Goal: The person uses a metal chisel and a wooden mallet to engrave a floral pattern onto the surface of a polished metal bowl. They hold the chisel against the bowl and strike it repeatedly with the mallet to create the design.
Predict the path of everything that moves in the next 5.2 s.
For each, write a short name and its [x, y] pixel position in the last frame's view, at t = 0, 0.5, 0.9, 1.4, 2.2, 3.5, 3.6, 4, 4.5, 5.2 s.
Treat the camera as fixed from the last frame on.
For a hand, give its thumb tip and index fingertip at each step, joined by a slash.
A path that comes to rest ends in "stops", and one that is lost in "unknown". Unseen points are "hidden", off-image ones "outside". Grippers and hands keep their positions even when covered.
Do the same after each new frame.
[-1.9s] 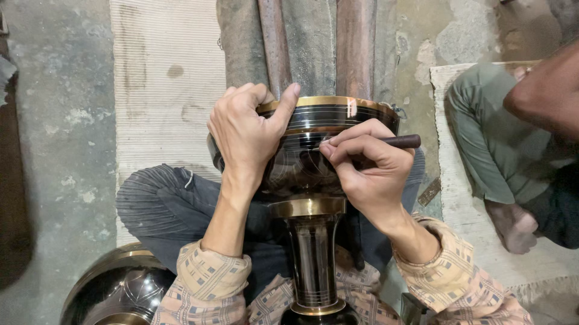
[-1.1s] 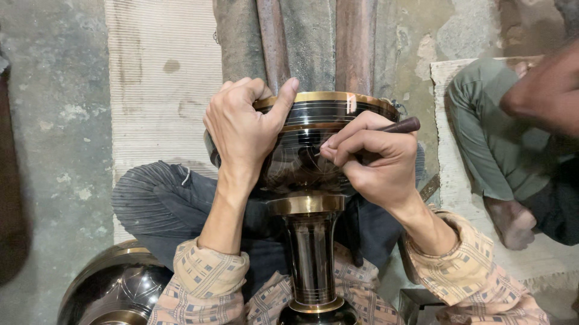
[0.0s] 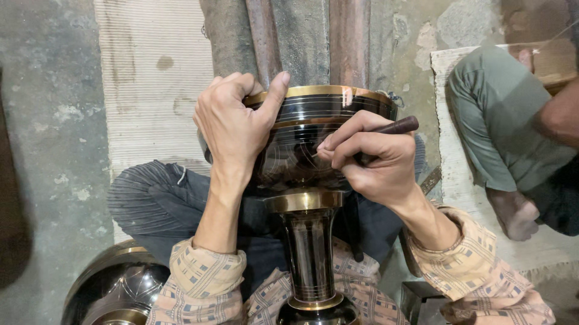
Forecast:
dark-handled engraving chisel: [366, 138] [368, 145] [369, 146] [371, 149] [386, 159] [383, 168] [383, 169] [380, 176] [372, 181] [374, 182]
right hand: [335, 152]/[335, 161] [338, 157]/[339, 166] [339, 157]/[341, 167] [334, 161]/[341, 172] [350, 146]/[357, 158] [349, 154]/[355, 167] [347, 155]/[354, 168] [345, 160]/[351, 176] [337, 165]/[344, 183] [339, 174]/[350, 188]

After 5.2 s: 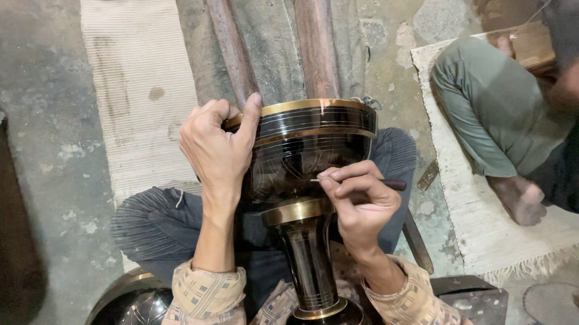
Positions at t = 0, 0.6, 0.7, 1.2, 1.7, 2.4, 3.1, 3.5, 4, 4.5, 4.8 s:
dark-handled engraving chisel: [358, 183] [373, 211] [368, 212] [360, 233] [344, 278] [349, 274] [369, 180] [354, 139] [349, 141] stops
left hand: [258, 98]/[234, 131] [310, 156]/[262, 114] [337, 179]/[299, 133] [311, 243]/[299, 244] [309, 255]/[262, 234] [303, 269]/[268, 227] [273, 174]/[258, 156] [274, 128]/[260, 108] stops
right hand: [324, 179]/[336, 192] [352, 216]/[356, 214] [349, 219]/[351, 216] [341, 234]/[339, 231] [333, 281]/[308, 259] [326, 295]/[317, 273] [347, 192]/[352, 162] [312, 155]/[311, 142] [309, 151]/[308, 154] [312, 155]/[309, 159] [312, 155]/[311, 161]

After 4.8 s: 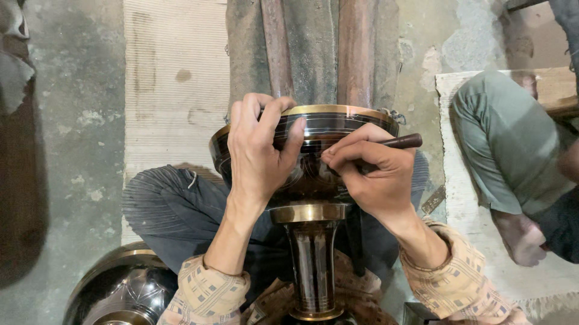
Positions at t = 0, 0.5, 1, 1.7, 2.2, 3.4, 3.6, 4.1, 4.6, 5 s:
black and brass pedestal bowl: [306, 185] [307, 185] [309, 185] [311, 186] [310, 185] [320, 187] stops
dark-handled engraving chisel: [371, 149] [371, 148] [373, 149] [373, 151] [374, 155] [402, 171] [403, 176] [402, 176] [400, 179] [400, 182]
right hand: [333, 154]/[332, 160] [338, 157]/[333, 162] [343, 162]/[338, 169] [343, 162]/[339, 171] [348, 167]/[343, 178] [366, 165]/[372, 170] [369, 166]/[374, 166] [367, 164]/[373, 166] [366, 165]/[372, 172] [365, 167]/[371, 175]

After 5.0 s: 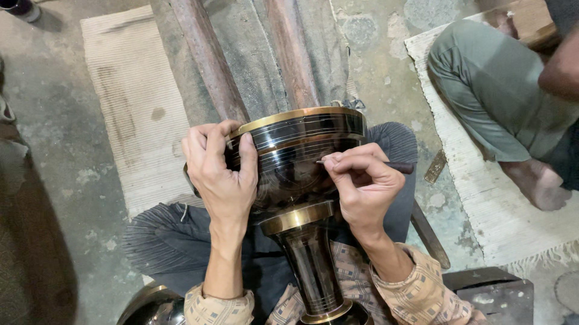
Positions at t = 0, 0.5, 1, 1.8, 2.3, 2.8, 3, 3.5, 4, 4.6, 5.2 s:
black and brass pedestal bowl: [289, 188] [287, 188] [286, 188] [284, 190] [281, 191] [274, 194] [274, 193] [272, 192] [274, 192] [276, 192] [279, 189]
dark-handled engraving chisel: [365, 165] [363, 171] [360, 177] [351, 191] [350, 186] [320, 141] [319, 140] [317, 139] [317, 139] [321, 141] [327, 144]
right hand: [328, 159]/[334, 166] [326, 165]/[332, 172] [324, 170]/[330, 179] [315, 182]/[321, 193] [312, 183]/[318, 189] [287, 158]/[284, 159] [287, 156]/[284, 159] [292, 157]/[286, 162] [299, 158]/[289, 163] [305, 162]/[296, 170] [313, 165]/[303, 172]

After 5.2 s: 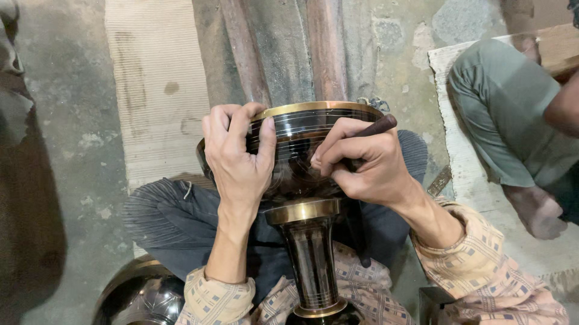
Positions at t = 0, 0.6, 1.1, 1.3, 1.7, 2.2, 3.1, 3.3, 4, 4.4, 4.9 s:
dark-handled engraving chisel: [354, 143] [358, 149] [361, 153] [361, 153] [383, 166] [380, 165] [381, 172] [379, 175] [373, 185] [369, 189] [364, 193]
right hand: [335, 161]/[326, 167] [339, 168]/[331, 174] [340, 173]/[333, 179] [337, 171]/[335, 177] [348, 158]/[354, 167] [345, 154]/[351, 163] [343, 161]/[350, 172] [343, 163]/[350, 174] [336, 172]/[343, 185] [332, 175]/[339, 188] [327, 179]/[332, 191]

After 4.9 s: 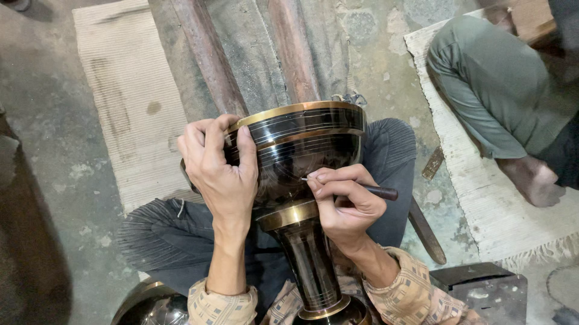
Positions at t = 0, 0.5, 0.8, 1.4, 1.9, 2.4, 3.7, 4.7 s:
dark-handled engraving chisel: [349, 187] [365, 191] [341, 249] [339, 255] [349, 259] [357, 164] [307, 146] [308, 144]
left hand: [244, 128]/[234, 121] [243, 131]/[234, 123] [243, 132]/[233, 125] [211, 147]/[208, 143] [181, 166]/[185, 161] [224, 118]/[217, 132] stops
right hand: [311, 178]/[318, 189] [340, 201]/[343, 201] [326, 240]/[338, 251] [327, 264]/[321, 268] [322, 275]/[331, 264] [324, 178]/[321, 166] [275, 159]/[268, 161] [271, 156]/[281, 162]

